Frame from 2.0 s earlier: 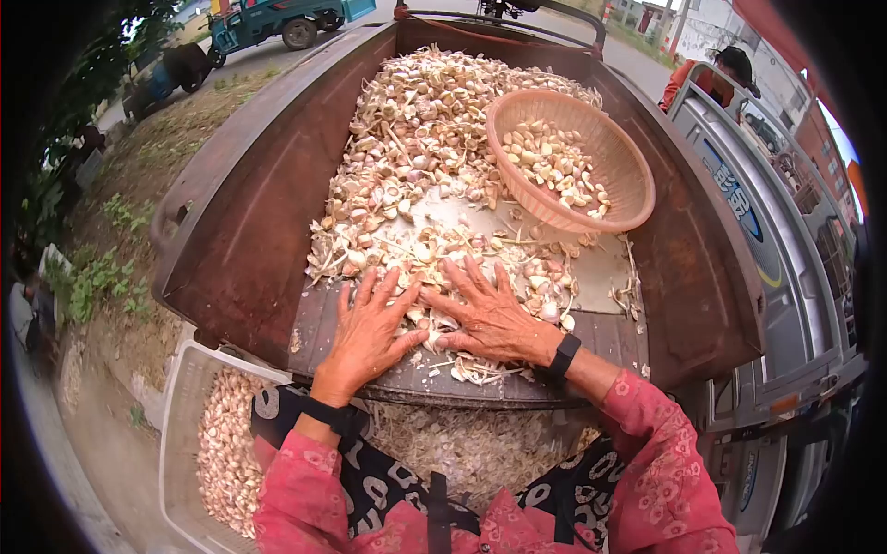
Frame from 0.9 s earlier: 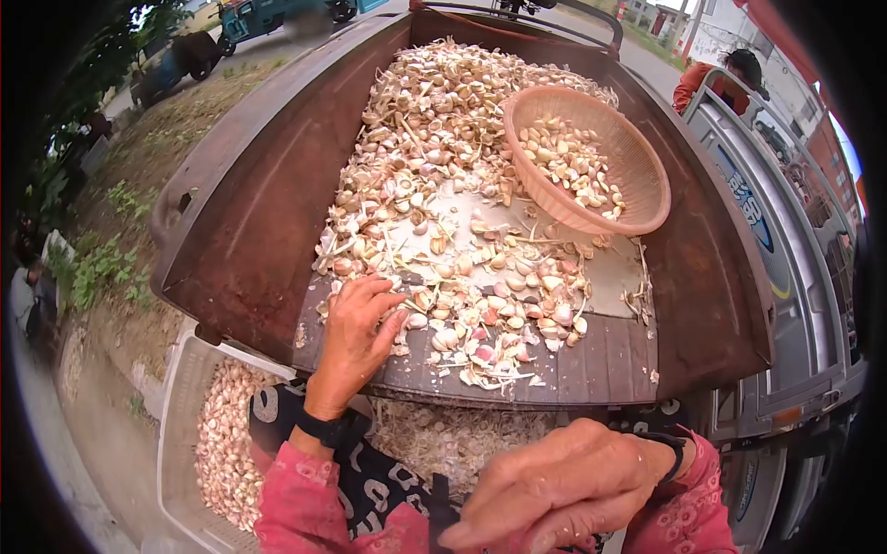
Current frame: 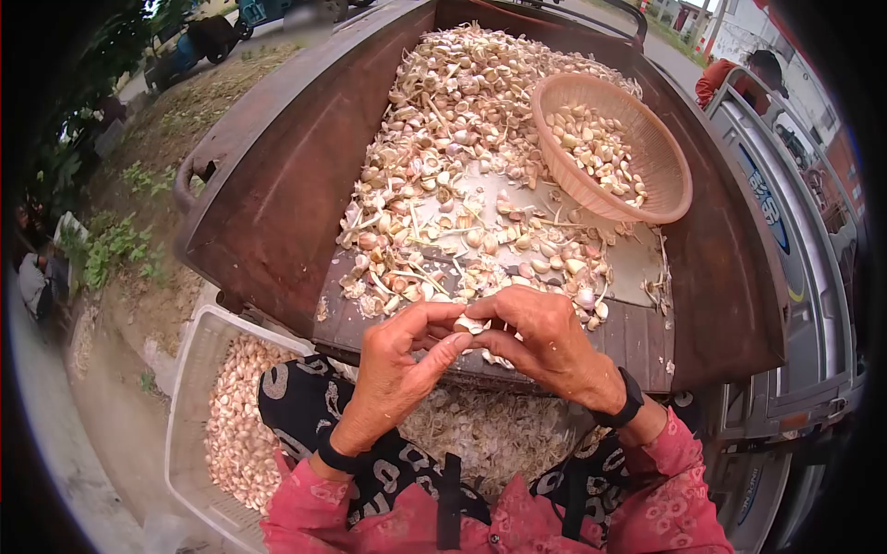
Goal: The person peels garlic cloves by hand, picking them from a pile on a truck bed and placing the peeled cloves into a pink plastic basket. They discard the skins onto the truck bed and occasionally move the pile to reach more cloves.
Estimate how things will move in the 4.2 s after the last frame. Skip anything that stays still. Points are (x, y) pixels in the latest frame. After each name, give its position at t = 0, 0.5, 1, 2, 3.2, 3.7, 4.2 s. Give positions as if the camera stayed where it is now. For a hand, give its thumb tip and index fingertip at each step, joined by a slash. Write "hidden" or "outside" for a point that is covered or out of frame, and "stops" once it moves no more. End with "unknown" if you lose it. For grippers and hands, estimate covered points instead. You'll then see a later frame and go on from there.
handful of garlic cloves: (470, 325) hidden hidden (447, 400) (471, 441) (516, 498) outside
pinkish garlic clove: hidden (560, 352) (560, 352) (526, 342) (508, 429) (559, 476) (628, 536)
left hand: (467, 340)/(463, 315) outside outside (438, 381)/(448, 378) (503, 448)/(488, 418) unknown
right hand: (480, 341)/(477, 315) outside outside (530, 348)/(522, 335) (519, 442)/(512, 415) unknown

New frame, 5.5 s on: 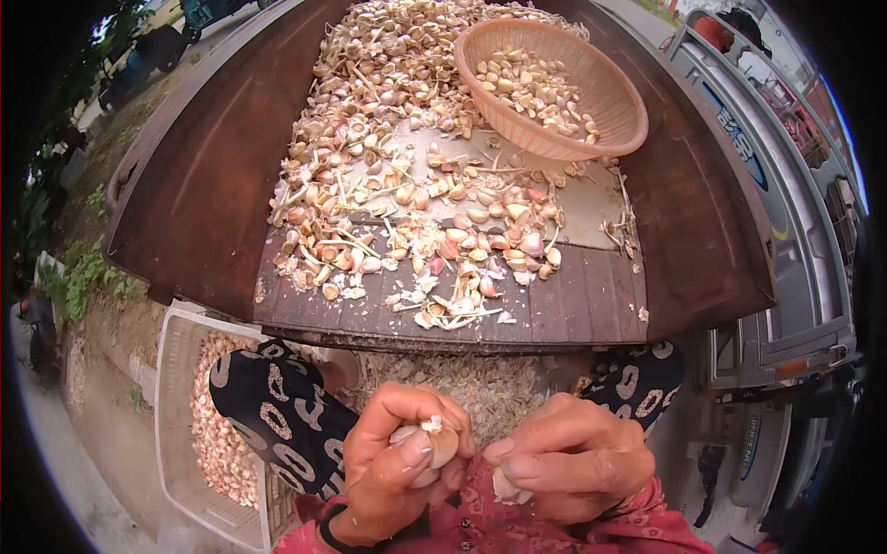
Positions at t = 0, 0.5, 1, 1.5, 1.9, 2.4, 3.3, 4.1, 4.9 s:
handful of garlic cloves: (424, 449) (414, 374) (463, 344) (452, 376) (457, 384) (385, 398) (154, 451) hidden hidden
handful of garlic cloves: hidden hidden hidden hidden hidden hidden hidden (490, 336) (445, 342)
left hand: (423, 444)/(439, 422) (414, 343)/(428, 340) (502, 349)/(494, 304) (483, 359)/(485, 357) (443, 359)/(459, 370) (372, 366)/(398, 369) (148, 440)/(138, 417) (478, 353)/(477, 321) (441, 330)/(456, 321)
right hand: (491, 502)/(495, 474) (543, 248)/(541, 228) (520, 344)/(505, 292) (489, 367)/(488, 333) (485, 360)/(456, 350) (408, 384)/(396, 352) (434, 435)/(416, 412) (512, 341)/(509, 321) (513, 261)/(523, 255)

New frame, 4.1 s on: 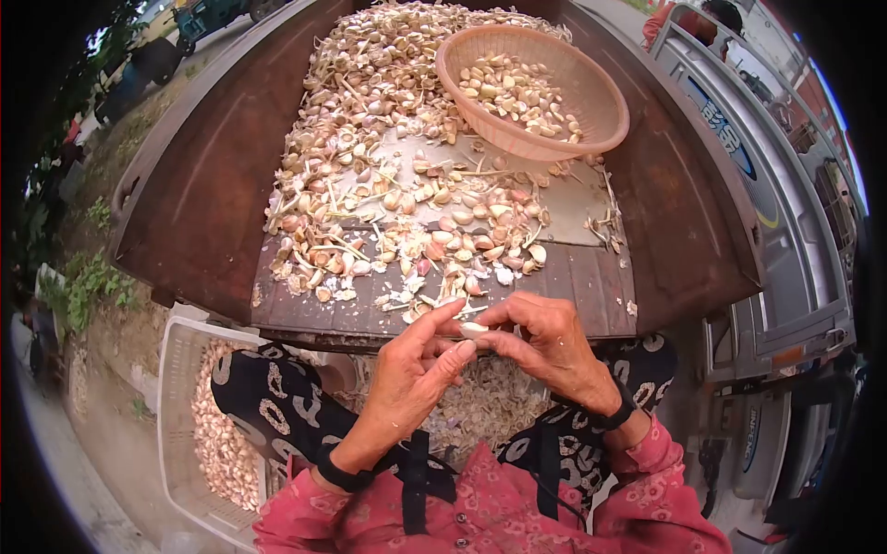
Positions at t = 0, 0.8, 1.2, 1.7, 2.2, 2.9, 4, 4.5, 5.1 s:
handful of garlic cloves: (471, 330) (430, 337) (455, 303) (446, 310) (411, 308) (431, 326) (432, 329) (432, 331) (414, 336)
left hand: (459, 346)/(459, 316) (425, 326)/(440, 317) (441, 285)/(461, 280) (446, 297)/(451, 285) (403, 286)/(426, 290) (439, 299)/(450, 290) outside (428, 305)/(448, 294) (402, 308)/(423, 305)
right hand: (492, 334)/(489, 315) (496, 259)/(506, 253) (489, 278)/(487, 266) (479, 278)/(471, 262) (491, 227)/(485, 214) (484, 292)/(481, 275) (523, 261)/(527, 245) (496, 250)/(502, 242) (503, 224)/(512, 206)

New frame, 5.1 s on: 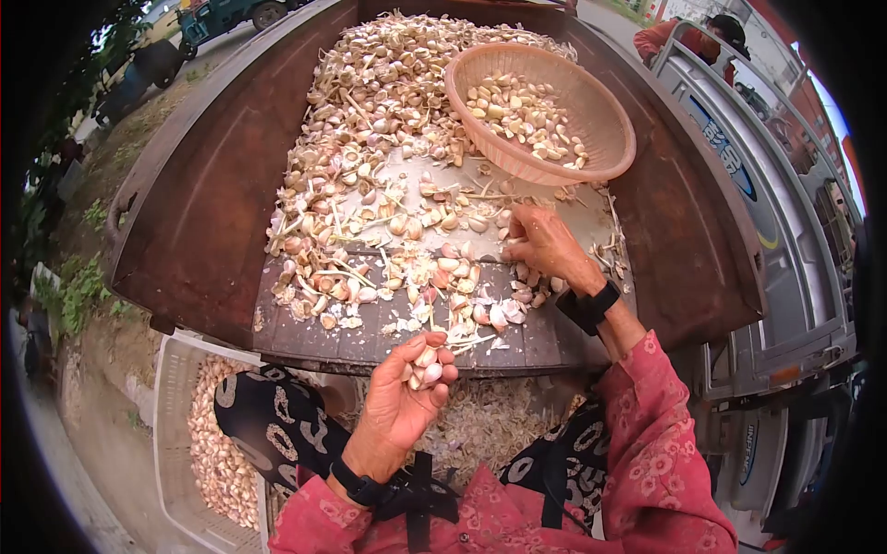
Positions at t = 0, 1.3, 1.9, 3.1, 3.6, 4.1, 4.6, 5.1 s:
handful of garlic cloves: (424, 368) (435, 384) (428, 392) (431, 406) (427, 402) (444, 382) (421, 350) (423, 376)
white garlic clove: hidden hidden hidden (471, 251) (506, 438) hidden hidden hidden
left hand: (412, 340)/(433, 337) (424, 351)/(447, 360) (420, 364)/(444, 360) (429, 372)/(451, 374) (431, 359)/(453, 366) (440, 338)/(472, 358) (410, 313)/(433, 314) (412, 343)/(433, 344)
right hand: (511, 251)/(521, 234) (680, 343)/(693, 315) (554, 292)/(557, 279) (483, 251)/(470, 240) (517, 427)/(485, 408) outside (487, 286)/(478, 282) (514, 303)/(503, 299)

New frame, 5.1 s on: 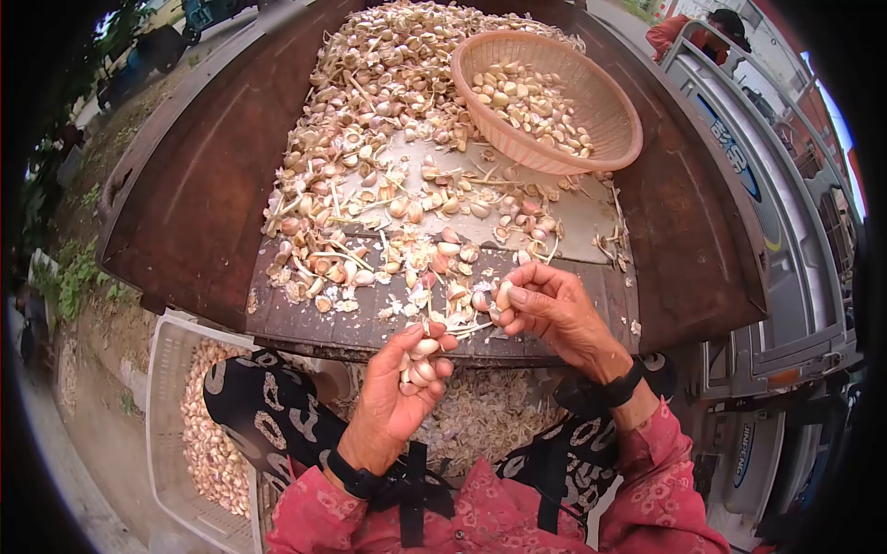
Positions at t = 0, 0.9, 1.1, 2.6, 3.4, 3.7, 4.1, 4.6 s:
handful of garlic cloves: (420, 363) (439, 393) (394, 397) hidden hidden hidden hidden hidden
tan garlic clove: (504, 295) (458, 431) hidden hidden hidden hidden hidden hidden
left hand: (409, 328)/(431, 330) (423, 347)/(467, 352) (383, 365)/(401, 360) (465, 333)/(464, 318) outside outside (400, 283)/(406, 280) (434, 289)/(424, 278)
right hand: (516, 289)/(504, 285) (468, 444)/(467, 423) (478, 337)/(475, 319) outside (475, 313)/(476, 301) (468, 311)/(466, 292) (459, 296)/(450, 270) (499, 289)/(494, 291)

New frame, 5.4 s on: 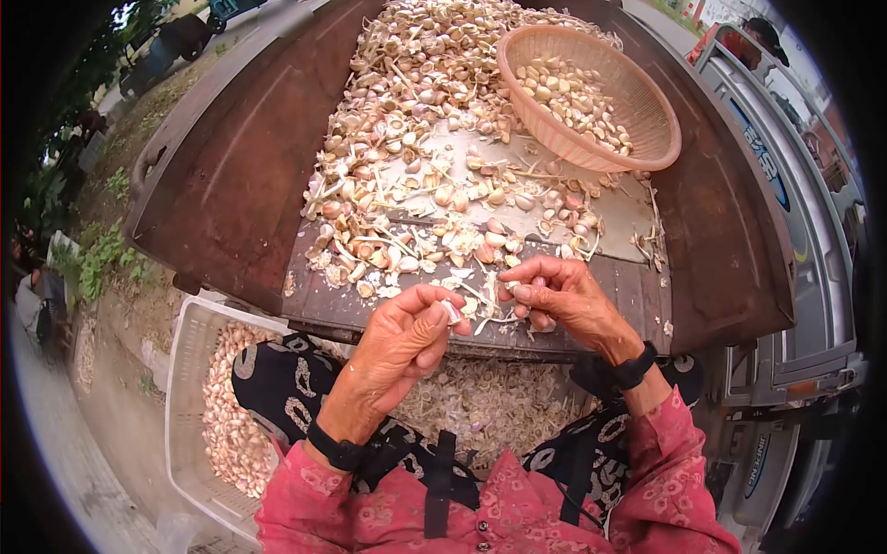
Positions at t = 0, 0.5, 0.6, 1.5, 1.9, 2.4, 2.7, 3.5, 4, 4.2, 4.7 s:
handful of garlic cloves: hidden hidden hidden (480, 313) (453, 310) (456, 297) (457, 290) (502, 318) (493, 340) (486, 341) (484, 347)
white garlic clove: hidden hidden hidden hidden hidden hidden hidden hidden (530, 298) (555, 467) hidden
left hand: (444, 304)/(456, 302) outside outside (466, 272)/(496, 270) (455, 268)/(471, 267) (448, 261)/(468, 267) (433, 252)/(469, 254) (501, 289)/(508, 281) (492, 302)/(498, 311) (486, 304)/(495, 311) (484, 311)/(500, 317)
right hand: (517, 287)/(505, 281) (497, 255)/(491, 257) (487, 252)/(490, 242) (493, 293)/(503, 274) (503, 244)/(510, 241) (496, 223)/(493, 212) (489, 246)/(478, 229) (517, 282)/(511, 288) (537, 296)/(528, 298) (565, 459)/(560, 441) outside

